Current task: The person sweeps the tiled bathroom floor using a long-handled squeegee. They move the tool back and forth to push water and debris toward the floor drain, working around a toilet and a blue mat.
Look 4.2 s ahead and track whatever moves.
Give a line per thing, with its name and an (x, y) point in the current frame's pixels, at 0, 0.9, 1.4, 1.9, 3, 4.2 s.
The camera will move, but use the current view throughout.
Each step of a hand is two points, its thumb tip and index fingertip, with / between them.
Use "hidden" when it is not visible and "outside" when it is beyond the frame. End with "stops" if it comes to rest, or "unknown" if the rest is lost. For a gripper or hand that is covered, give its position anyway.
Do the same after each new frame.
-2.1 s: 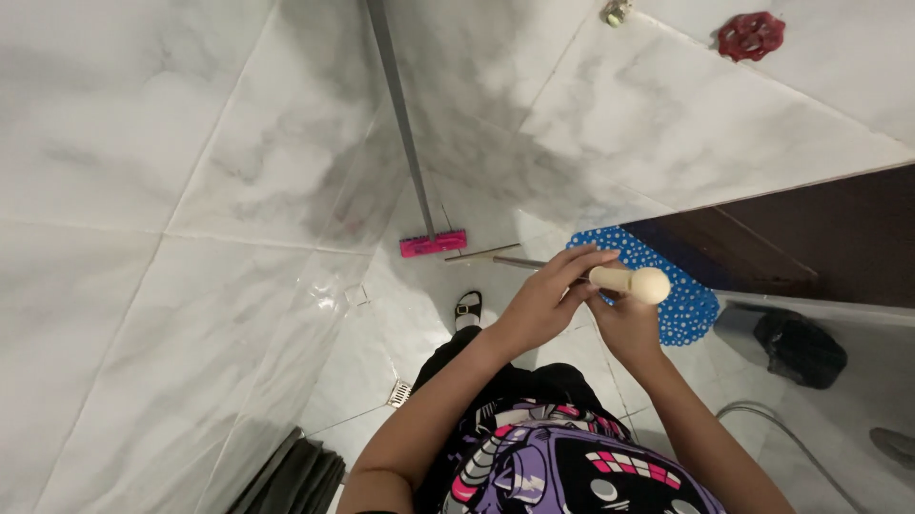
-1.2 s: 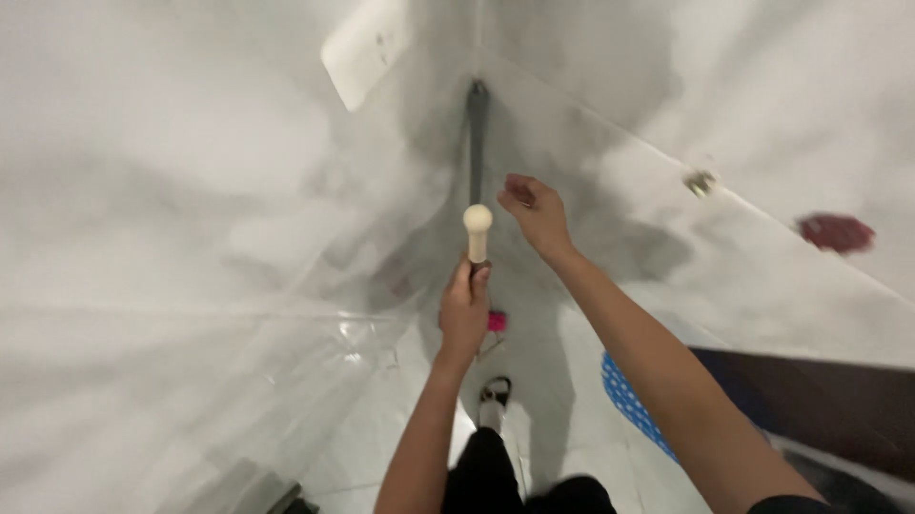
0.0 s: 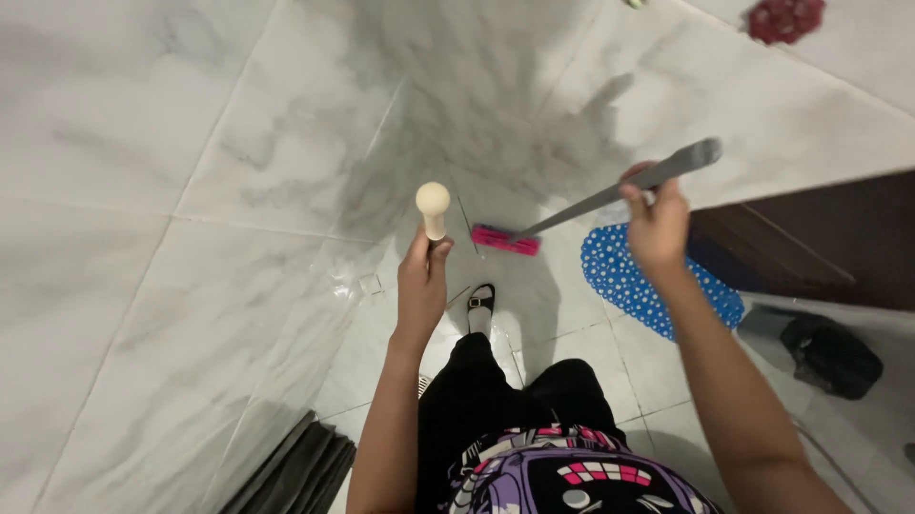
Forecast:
cream long-handled squeegee: (436, 240) (561, 207) (567, 231) (565, 269) (507, 260) (488, 329)
pink scrub broom with gray handle: (589, 204) (642, 195) (647, 187) stops
left hand: (445, 241)/(439, 217) (571, 214)/(565, 177) (582, 242)/(591, 214) (567, 296)/(567, 244) (496, 254)/(497, 245) (485, 327)/(489, 323)
right hand: (620, 184)/(636, 174) (698, 164)/(728, 144) (551, 241)/(519, 223) (625, 271)/(598, 240) (529, 287)/(519, 262) (491, 355)/(497, 331)

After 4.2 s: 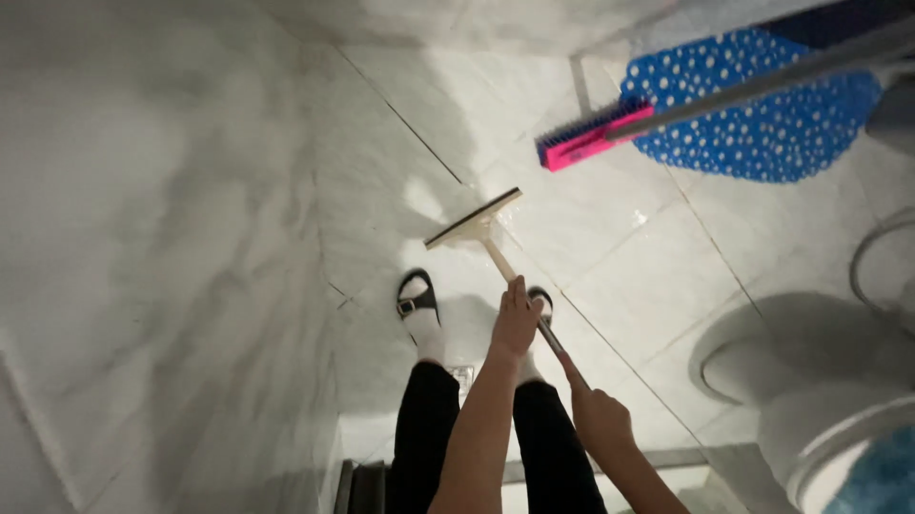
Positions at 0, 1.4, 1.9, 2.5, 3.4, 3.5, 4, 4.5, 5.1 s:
cream long-handled squeegee: (545, 331) (621, 343) (583, 432) (607, 393) (614, 419) (606, 425) (542, 476) (491, 350) (560, 460)
left hand: (532, 315)/(534, 305) (618, 307)/(618, 295) (576, 391)/(576, 385) (597, 348)/(601, 343) (616, 379)/(611, 354) (601, 385)/(600, 367) (527, 449)/(536, 435) (487, 330)/(482, 323) (558, 434)/(546, 415)
right hand: (580, 398)/(572, 349) (630, 399)/(637, 362) (598, 495)/(602, 445) (622, 442)/(626, 415) (623, 471)/(635, 446) (609, 473)/(623, 445) outside/(562, 501) (519, 413)/(512, 366) (569, 508)/(567, 471)

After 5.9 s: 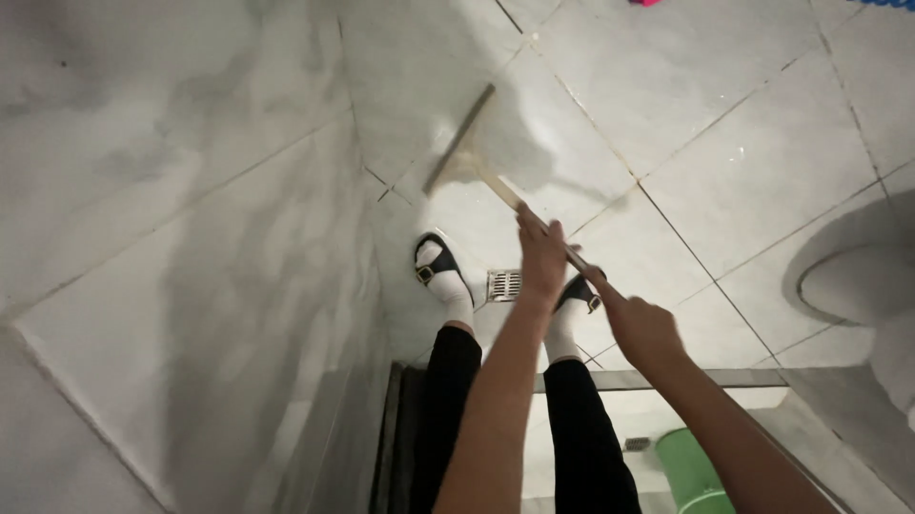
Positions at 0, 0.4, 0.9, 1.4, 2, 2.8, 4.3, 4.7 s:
cream long-handled squeegee: (575, 260) (488, 231) (560, 247) (564, 256) (503, 142) (574, 227) (600, 40) (604, 213)
left hand: (570, 228)/(530, 211) (482, 210)/(464, 213) (554, 223)/(522, 222) (545, 231)/(513, 215) (488, 107)/(487, 94) (558, 191)/(559, 186) (596, 34)/(597, 10) (606, 190)/(586, 154)
right hand: (613, 309)/(583, 265) (540, 258)/(488, 222) (615, 295)/(562, 246) (606, 295)/(569, 256) (516, 182)/(513, 149) (581, 256)/(590, 218) (615, 83)/(615, 31) (616, 253)/(616, 208)

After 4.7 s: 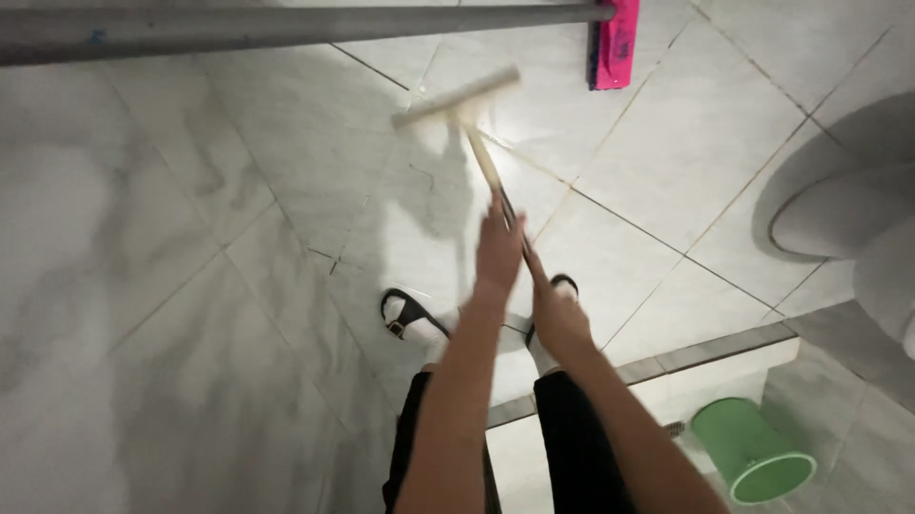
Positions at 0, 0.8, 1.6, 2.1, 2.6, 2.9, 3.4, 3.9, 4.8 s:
cream long-handled squeegee: (526, 248) (516, 281) (588, 310) (620, 343) (686, 271) (667, 277) (588, 352) (607, 348) (461, 288)
left hand: (530, 220)/(501, 192) (514, 253)/(480, 234) (590, 274)/(563, 246) (615, 323)/(612, 307) (679, 244)/(686, 237) (659, 261)/(666, 248) (588, 337)/(590, 326) (604, 321)/(602, 311) (451, 271)/(449, 261)
right hand: (538, 292)/(528, 247) (552, 340)/(525, 286) (589, 349)/(587, 307) (635, 390)/(629, 354) (694, 311)/(704, 275) (665, 309)/(669, 274) (591, 394)/(597, 356) (607, 383)/(610, 353) (495, 330)/(469, 301)

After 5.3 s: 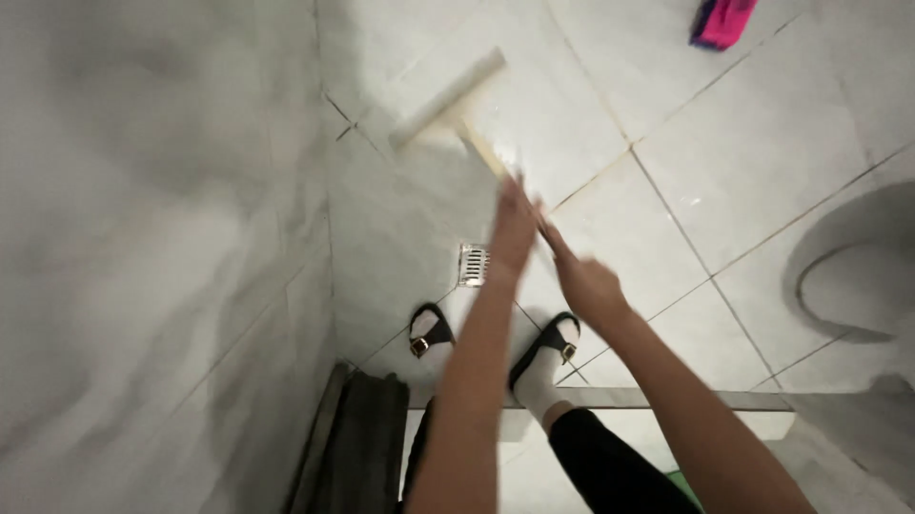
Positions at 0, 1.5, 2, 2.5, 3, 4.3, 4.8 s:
cream long-handled squeegee: (535, 214) (470, 297) (585, 277) (462, 346) (512, 335) (541, 318) (591, 188)
left hand: (535, 196)/(521, 176) (432, 273)/(407, 262) (555, 272)/(542, 253) (442, 340)/(417, 339) (489, 320)/(453, 322) (487, 317)/(477, 306) (584, 159)/(544, 142)
right hand: (557, 255)/(544, 217) (484, 313)/(437, 290) (627, 301)/(560, 282) (485, 358)/(447, 363) (540, 349)/(496, 348) (580, 331)/(523, 321) (613, 234)/(591, 201)

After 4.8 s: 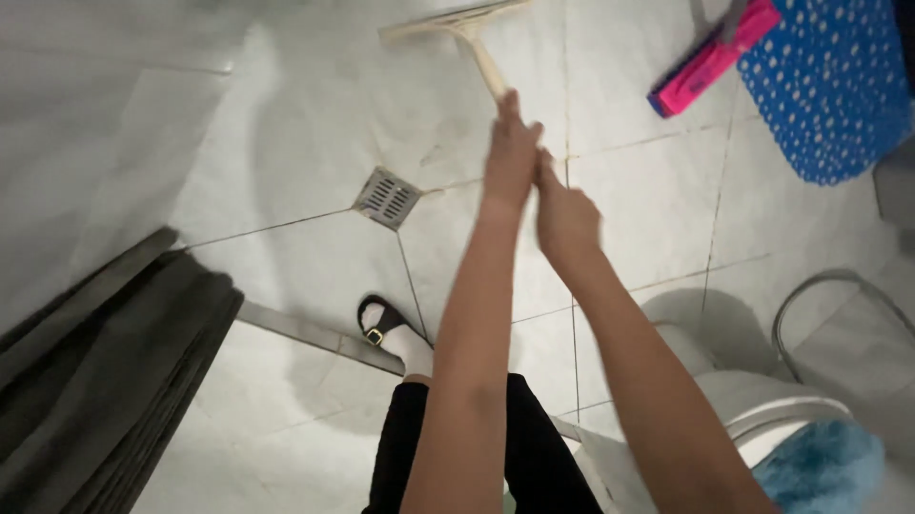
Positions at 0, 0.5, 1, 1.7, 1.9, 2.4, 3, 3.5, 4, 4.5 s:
cream long-handled squeegee: (538, 151) (472, 290) (575, 264) (429, 272) (444, 272) (539, 281) (445, 309) (427, 305) (502, 339) (450, 321)
left hand: (540, 129)/(512, 96) (472, 278)/(478, 265) (554, 242)/(562, 239) (443, 263)/(444, 239) (443, 262)/(452, 253) (532, 274)/(539, 268) (434, 308)/(449, 293) (439, 289)/(431, 255) (499, 327)/(510, 315) (447, 308)/(457, 303)
right hand: (544, 190)/(538, 154) (480, 324)/(480, 282) (591, 281)/(599, 256) (416, 292)/(438, 265) (431, 307)/(460, 269) (537, 301)/(554, 281) (434, 364)/(459, 316) (421, 356)/(438, 304) (500, 367)/(522, 342) (446, 346)/(468, 314)

